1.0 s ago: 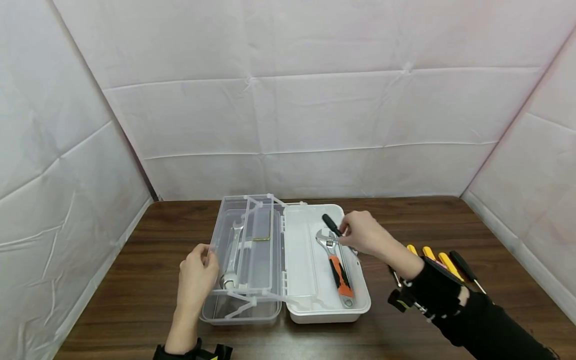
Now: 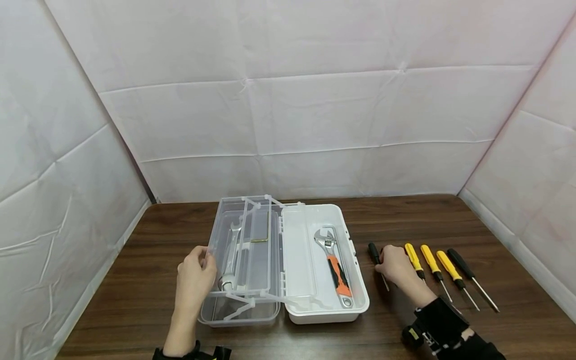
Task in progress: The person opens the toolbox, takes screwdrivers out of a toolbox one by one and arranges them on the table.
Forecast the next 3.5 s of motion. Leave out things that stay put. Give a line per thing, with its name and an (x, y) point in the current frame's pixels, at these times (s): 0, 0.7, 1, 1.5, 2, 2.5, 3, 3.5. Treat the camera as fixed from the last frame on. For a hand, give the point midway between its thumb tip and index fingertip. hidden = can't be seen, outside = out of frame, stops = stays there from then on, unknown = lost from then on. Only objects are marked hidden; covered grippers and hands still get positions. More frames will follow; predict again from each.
black-handled screwdriver: (378, 265) (375, 268) (365, 249) stops
left hand: (216, 249) (217, 250) (217, 250) (217, 250) (215, 248) (206, 278) (213, 298) (207, 278)
right hand: (380, 266) (372, 254) (354, 249) (352, 255) stops

